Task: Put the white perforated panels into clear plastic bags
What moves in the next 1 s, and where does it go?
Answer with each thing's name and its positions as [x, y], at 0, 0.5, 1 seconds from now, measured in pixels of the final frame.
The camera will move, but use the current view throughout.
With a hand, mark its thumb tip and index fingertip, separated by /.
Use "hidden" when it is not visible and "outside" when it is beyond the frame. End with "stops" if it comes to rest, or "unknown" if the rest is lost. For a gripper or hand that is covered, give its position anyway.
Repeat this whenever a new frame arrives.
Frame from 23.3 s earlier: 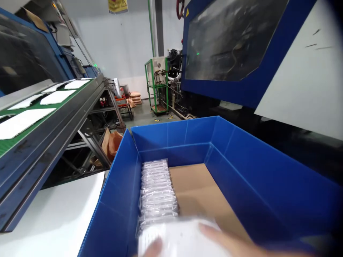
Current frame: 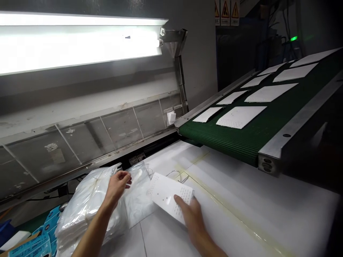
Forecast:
white perforated panel: [170, 196] [179, 214] [189, 237]
clear plastic bag: [138, 193] [143, 184] [144, 185]
left hand: [133, 174]/[131, 176] [167, 189]/[167, 191] [165, 190]/[165, 194]

